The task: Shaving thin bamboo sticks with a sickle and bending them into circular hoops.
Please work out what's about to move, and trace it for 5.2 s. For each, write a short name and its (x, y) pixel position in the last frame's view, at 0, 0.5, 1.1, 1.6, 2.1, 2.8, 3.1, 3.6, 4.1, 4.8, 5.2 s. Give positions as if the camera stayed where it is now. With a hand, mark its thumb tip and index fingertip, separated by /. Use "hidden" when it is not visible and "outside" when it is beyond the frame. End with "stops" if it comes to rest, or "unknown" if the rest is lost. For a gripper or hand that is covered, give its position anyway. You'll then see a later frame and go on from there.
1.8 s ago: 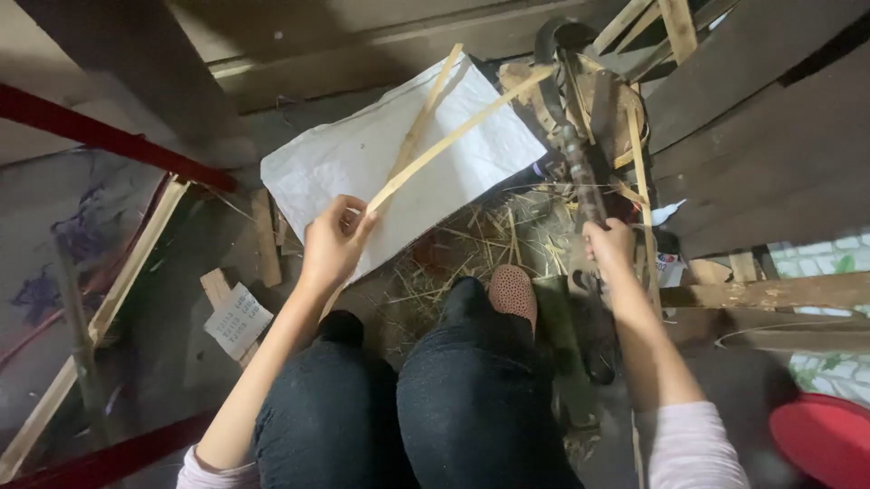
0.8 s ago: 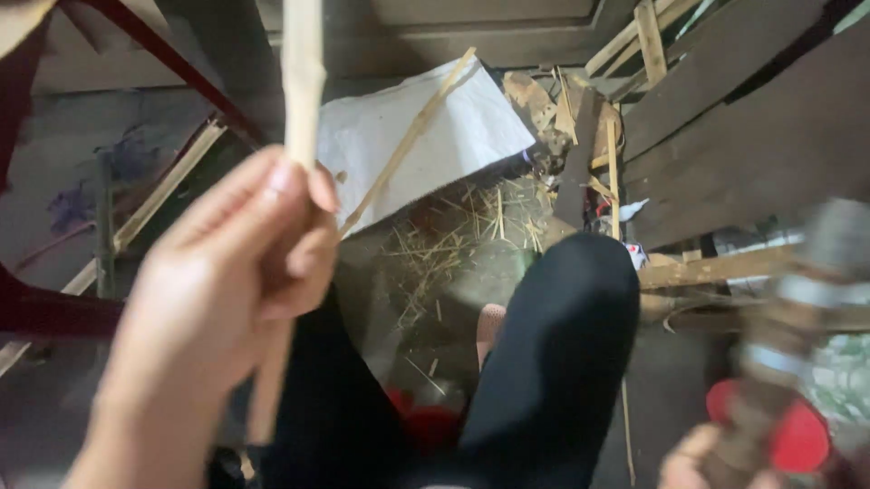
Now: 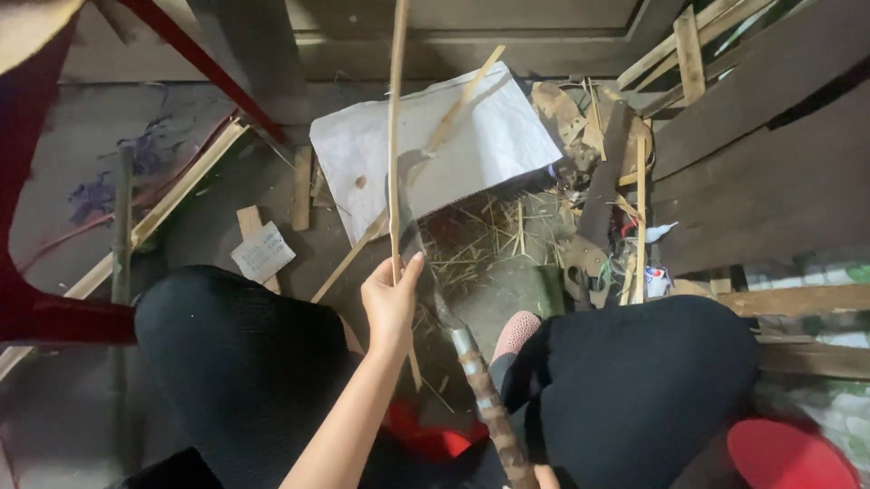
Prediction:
sickle with a wooden handle: (459, 337) (457, 328) (501, 308) (432, 360) (427, 372) (434, 363) (449, 338) (474, 329) (423, 376) (413, 378) (519, 305)
pale bamboo strip with a frayed end: (394, 183) (394, 187) (399, 219) (423, 255) (412, 278) (420, 293) (409, 296) (413, 295) (402, 288) (386, 297) (404, 351)
left hand: (417, 258)/(416, 270) (418, 268)/(416, 282) (388, 281)/(403, 264) (394, 306)/(415, 286) (383, 325)/(401, 329) (386, 345)/(402, 349) (378, 343)/(385, 362) (382, 335)/(399, 344) (376, 326)/(389, 329) (362, 340)/(367, 340) (381, 371)/(392, 389)
right hand: (512, 478)/(524, 456) (457, 316)/(470, 291) (483, 303)/(477, 276) (422, 373)/(423, 346) (415, 377)/(420, 360) (433, 370)/(446, 359) (445, 346)/(456, 348) (464, 326)/(463, 332) (411, 380)/(431, 369) (400, 382)/(427, 365) (502, 290)/(507, 315)

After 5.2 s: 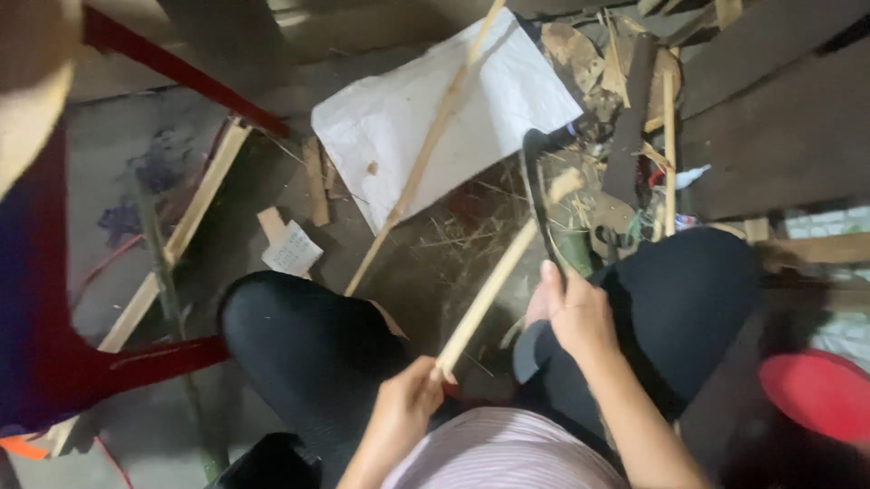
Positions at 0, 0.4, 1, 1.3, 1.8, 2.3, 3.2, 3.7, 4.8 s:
sickle with a wooden handle: (563, 285) (471, 351) (476, 343) (497, 317) (473, 353) (500, 325) (473, 353) (476, 354) (526, 292)
pale bamboo strip with a frayed end: (455, 346) (438, 292) (447, 292) (433, 299) (423, 286) (424, 304) (428, 292) (423, 287) (402, 324)
left hand: (436, 369)/(449, 384) (415, 329)/(431, 314) (419, 343)/(431, 333) (416, 331)/(427, 337) (402, 329)/(416, 334) (396, 340)/(409, 343) (395, 345)/(409, 324) (396, 339)/(411, 325) (387, 346)/(403, 350)
right hand: (544, 273)/(551, 296) (459, 356)/(478, 348) (475, 337)/(493, 335) (491, 318)/(501, 330) (471, 351)/(489, 353) (484, 331)/(497, 337) (470, 356)/(489, 353) (479, 351)/(496, 356) (522, 288)/(511, 305)

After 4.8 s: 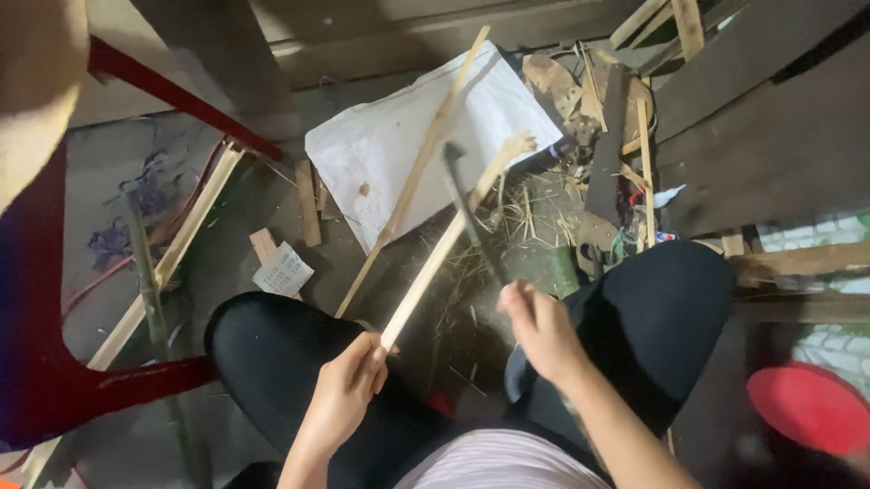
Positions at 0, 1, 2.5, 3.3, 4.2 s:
sickle with a wooden handle: (514, 296) (479, 306) (469, 378) (493, 331) (460, 369)
pale bamboo strip with a frayed end: (394, 330) (421, 311) (406, 350) (400, 369) (383, 338)
left hand: (379, 352)/(395, 357) (421, 305)/(434, 327) (407, 367)/(421, 360) (405, 368)/(415, 380) (377, 356)/(388, 365)
right hand: (509, 292)/(501, 309) (465, 308)/(458, 287) (454, 378)/(480, 366) (477, 334)/(497, 322) (454, 362)/(477, 356)

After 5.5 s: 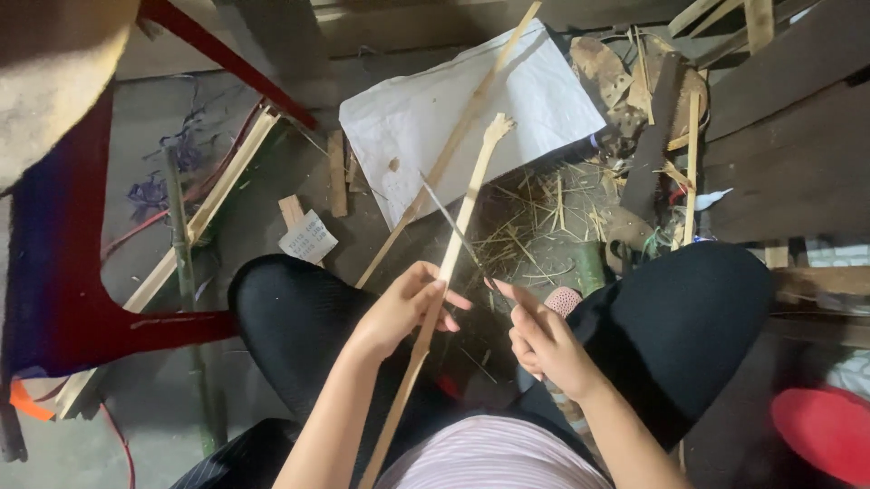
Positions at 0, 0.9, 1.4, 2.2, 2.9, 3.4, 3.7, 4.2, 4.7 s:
sickle with a wooden handle: (499, 296) (479, 336) (473, 359) (470, 363) (472, 376) (474, 373) (488, 352) (478, 371) (480, 375)
pale bamboo strip with a frayed end: (436, 302) (440, 271) (435, 282) (425, 278) (437, 267) stops
left hand: (439, 278)/(450, 281) (423, 297)/(435, 307) (410, 315)/(418, 325) (391, 317)/(404, 325) (396, 316)/(404, 318) (398, 310)/(405, 327) (407, 310)/(407, 338) (400, 322)/(403, 335) (397, 323)/(407, 315)
right hand: (518, 304)/(490, 290) (480, 342)/(482, 303) (467, 366)/(481, 345) (471, 362)/(487, 346) (464, 378)/(480, 361) (466, 378)/(481, 360) (475, 361)/(492, 348) (478, 372)/(494, 354) (470, 381)/(486, 358)

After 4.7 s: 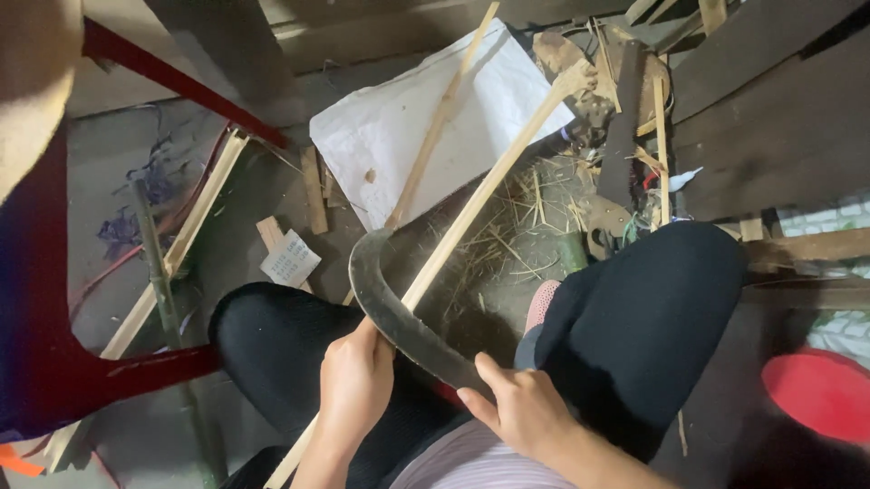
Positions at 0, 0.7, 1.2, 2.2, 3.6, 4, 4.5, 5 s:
sickle with a wooden handle: (474, 383) (504, 313) (515, 308) (464, 372) (453, 382) (451, 378) (455, 375) (461, 369)
pale bamboo strip with a frayed end: (423, 281) (437, 320) (413, 303) (412, 287) (420, 321) (413, 314) (416, 312) (415, 320)
left hand: (385, 341)/(395, 332) (407, 361)/(413, 380) (389, 335)/(395, 363) (396, 319)/(406, 320) (397, 363)/(409, 337) (394, 357)/(404, 351) (390, 355)/(398, 359) (390, 367)/(397, 352)
right hand: (465, 390)/(479, 365) (494, 330)/(504, 322) (500, 321)/(509, 327) (450, 376)/(472, 359) (436, 381)/(449, 360) (437, 378)/(454, 354) (444, 368)/(460, 352) (447, 369)/(465, 344)

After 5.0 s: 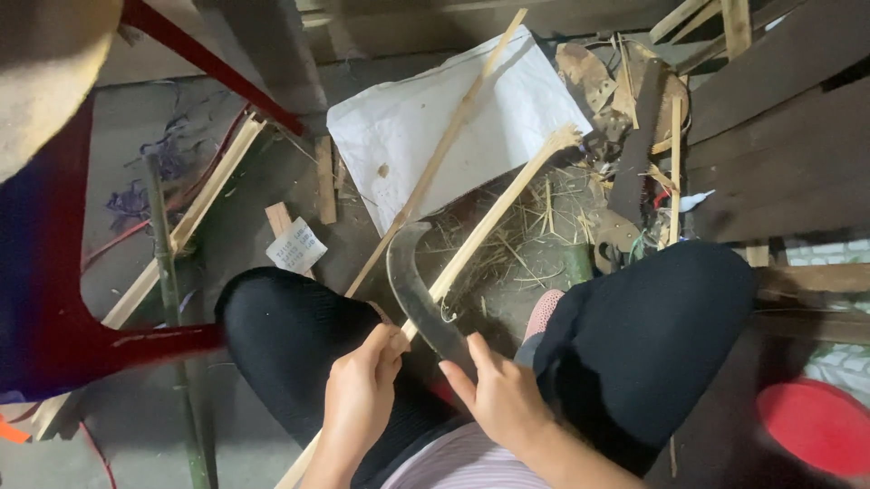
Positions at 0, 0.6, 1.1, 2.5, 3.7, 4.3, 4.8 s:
sickle with a wooden handle: (465, 367) (476, 337) (525, 294) (511, 294) (485, 374) (482, 365) (501, 334)
pale bamboo strip with a frayed end: (424, 314) (414, 314) (427, 336) (418, 337) (413, 308) (420, 323) (417, 322)
left hand: (395, 358)/(404, 344) (389, 361)/(399, 348) (404, 347)/(417, 365) (417, 346)/(427, 354) (410, 317)/(421, 297) (417, 332)/(426, 327) (409, 335)/(423, 331)
right hand: (451, 365)/(470, 342) (466, 341)/(481, 333) (515, 288)/(483, 264) (487, 306)/(498, 316) (472, 376)/(489, 368) (471, 360)/(492, 357) (484, 348)/(507, 342)

